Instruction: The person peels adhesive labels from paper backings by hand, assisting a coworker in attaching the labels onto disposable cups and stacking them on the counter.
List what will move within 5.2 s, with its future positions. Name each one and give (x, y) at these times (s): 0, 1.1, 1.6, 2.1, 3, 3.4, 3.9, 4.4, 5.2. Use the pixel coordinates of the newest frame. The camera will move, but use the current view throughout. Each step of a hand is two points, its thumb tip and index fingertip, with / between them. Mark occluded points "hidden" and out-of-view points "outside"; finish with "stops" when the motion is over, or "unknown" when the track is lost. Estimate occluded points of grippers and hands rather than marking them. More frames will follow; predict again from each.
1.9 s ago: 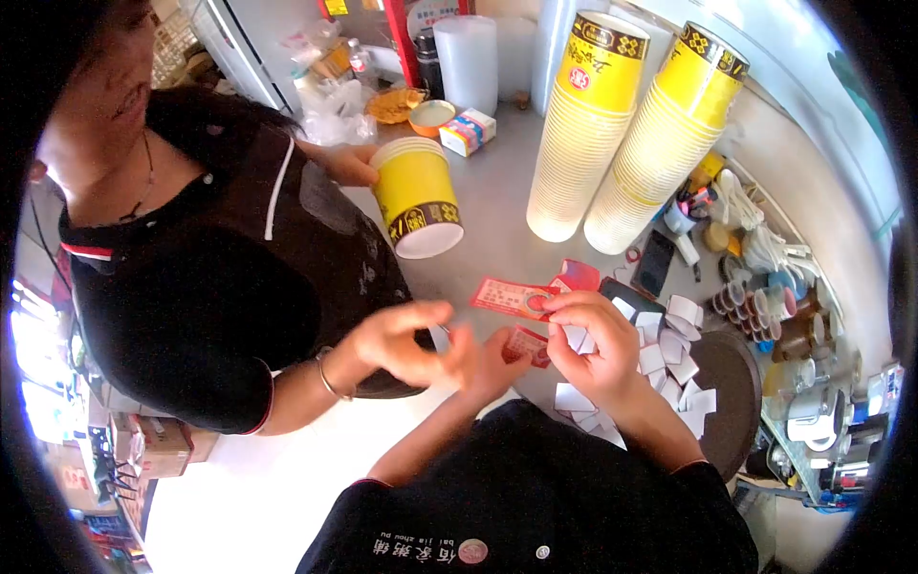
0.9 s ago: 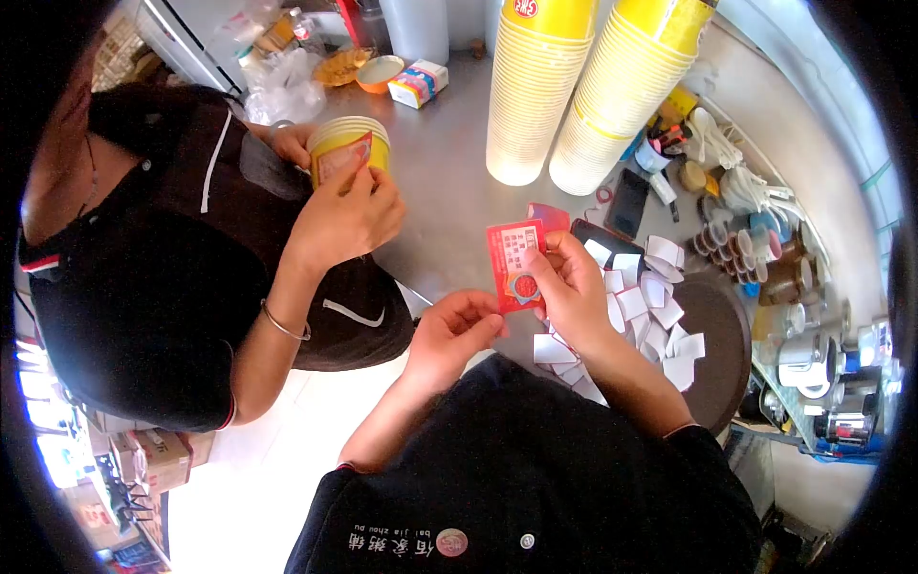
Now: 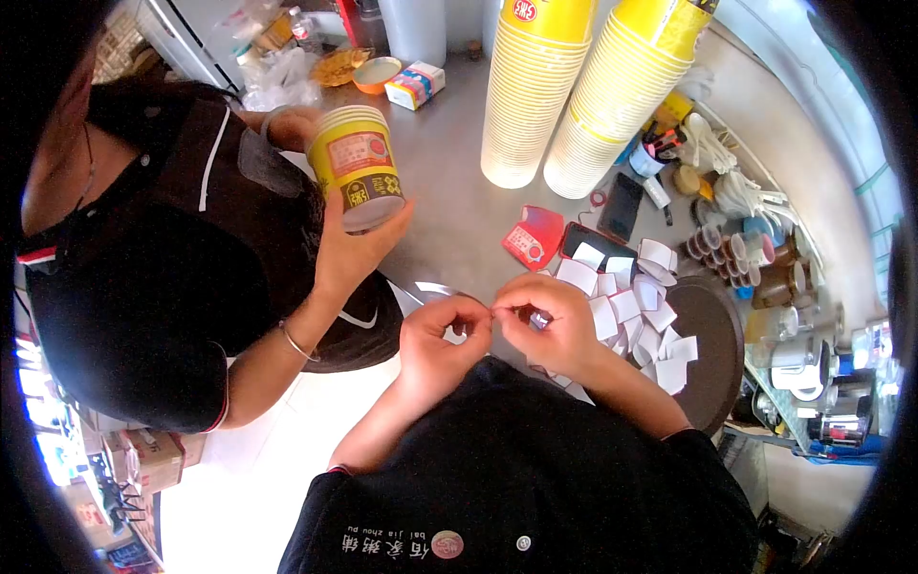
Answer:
red adhesive label: (495, 311) (561, 239) (478, 228) (447, 220) hidden hidden (330, 139) (330, 139) hidden
red adhesive label: (525, 245) (485, 272) hidden hidden (480, 258) (488, 260) (457, 302) (464, 320) (630, 227)
left hand: (484, 322)/(482, 318) (484, 276)/(470, 256) (470, 264)/(477, 259) (461, 262)/(464, 251) (453, 306)/(458, 296) (459, 311)/(464, 304) (453, 309)/(452, 306) (468, 323)/(465, 323) (525, 310)/(520, 310)
right hand: (503, 317)/(500, 306) (592, 258)/(594, 248) (521, 261)/(523, 253) (493, 259)/(492, 245) (497, 250)/(502, 254) (504, 250)/(511, 255) (489, 276)/(502, 243) (478, 323)/(475, 307) (640, 263)/(642, 256)

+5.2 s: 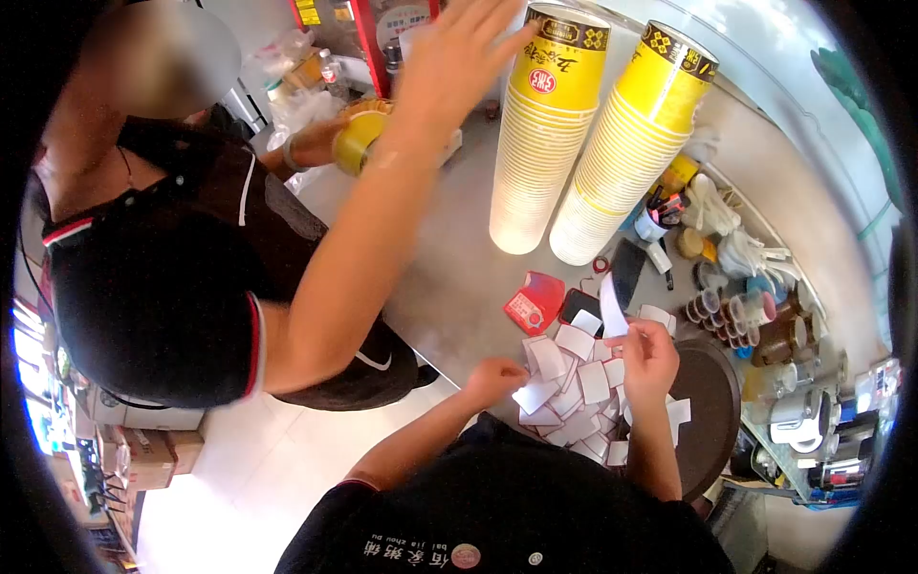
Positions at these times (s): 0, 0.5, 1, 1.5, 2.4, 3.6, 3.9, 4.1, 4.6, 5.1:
red adhesive label: (612, 306) (546, 303) (321, 201) (321, 201) (321, 201) hidden hidden hidden hidden hidden
red adhesive label: (525, 311) (517, 304) (471, 322) (482, 329) (467, 368) (559, 306) (540, 304) (534, 307) (472, 289) (446, 281)
red adhesive label: hidden hidden hidden hidden hidden (523, 308) (504, 312) (489, 319) (458, 354) (472, 370)
left hand: (520, 372)/(516, 371) (518, 327)/(500, 302) (483, 334)/(479, 312) (457, 367)/(456, 331) (458, 374)/(459, 370) (530, 320)/(512, 294) (509, 327)/(493, 296) (496, 334)/(481, 307) (472, 367)/(452, 330) (480, 376)/(460, 346)
right hand: (628, 333)/(631, 327) (565, 331)/(568, 320) (483, 335)/(483, 326) (506, 317)/(506, 314) (486, 355)/(493, 335) (599, 319)/(597, 314) (577, 317)/(578, 308) (556, 312)/(557, 304) (518, 306)/(519, 297) (500, 318)/(498, 305)

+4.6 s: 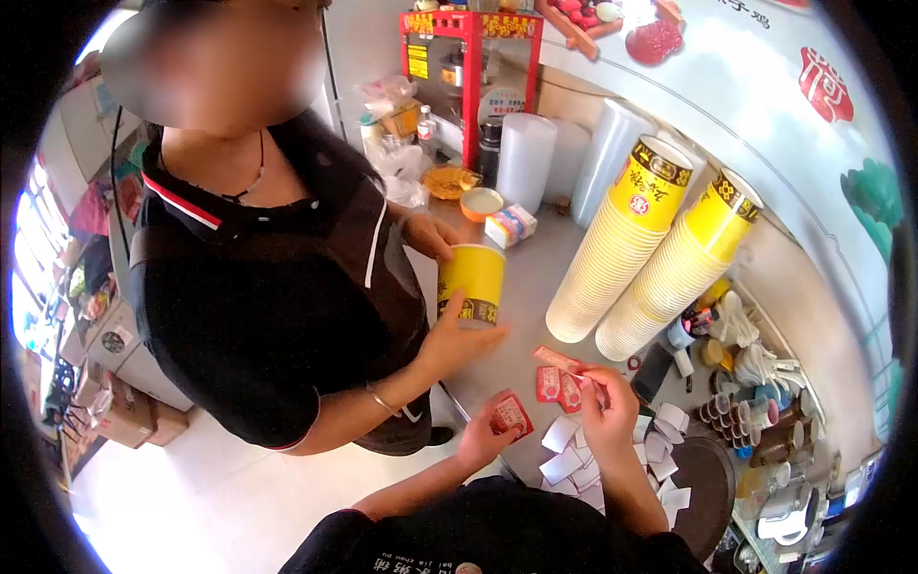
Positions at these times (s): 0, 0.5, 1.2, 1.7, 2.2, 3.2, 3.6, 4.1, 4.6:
red adhesive label: (559, 360) (543, 350) (470, 276) (470, 276) (470, 276) hidden hidden hidden hidden
red adhesive label: (509, 416) (518, 432) (552, 412) (551, 417) (537, 436) (573, 375) (522, 385) (487, 422) (401, 469)
left hand: (519, 429)/(508, 395) (526, 438)/(512, 410) (513, 432)/(521, 428) (514, 437)/(519, 437) (527, 439)/(530, 438) (509, 438)/(507, 439) (504, 449)/(504, 448) (411, 495)/(409, 494) (379, 519)/(379, 519)
right hand: (586, 381)/(589, 374) (573, 387)/(576, 376) (556, 405)/(550, 407) (555, 411)/(549, 410) (544, 445)/(549, 431) (594, 404)/(601, 394) (549, 408)/(553, 402) (514, 439)/(516, 433) (429, 481)/(427, 476)

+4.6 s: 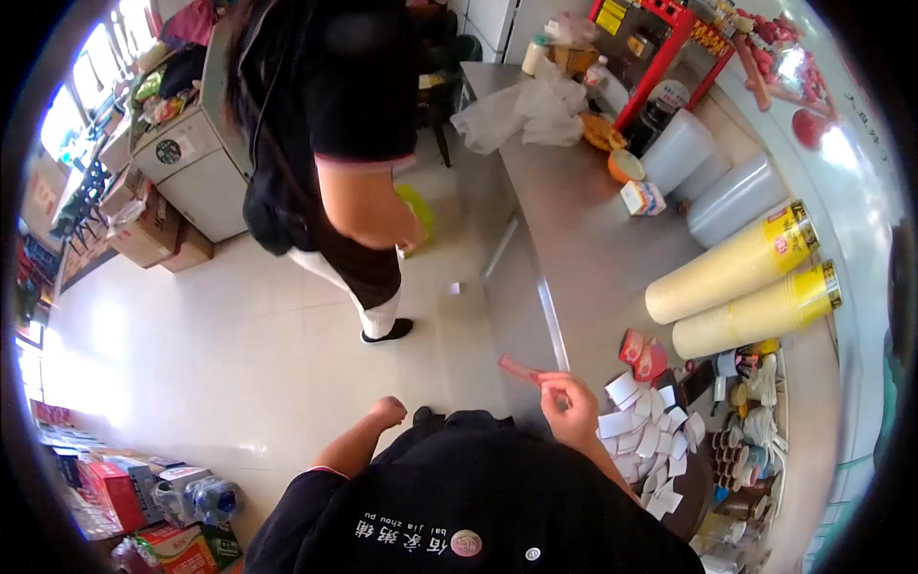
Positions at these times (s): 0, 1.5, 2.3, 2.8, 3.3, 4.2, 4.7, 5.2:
red adhesive label: (521, 370) (592, 409) (600, 420) (583, 409) (580, 406) (552, 422) (578, 415) (586, 413)
left hand: (405, 415)/(403, 415) (434, 432)/(426, 429) (412, 480)/(404, 477) (426, 447)/(418, 444) (432, 445)/(423, 443) (427, 450)/(419, 446) (439, 429)/(429, 425) (454, 410)/(445, 405)
right hand: (544, 390)/(546, 384) (602, 425)/(605, 418) (613, 433)/(617, 426) (599, 423)/(600, 415) (598, 415)/(599, 409) (577, 426)/(576, 421) (598, 423)/(596, 418) (604, 422)/(603, 417)

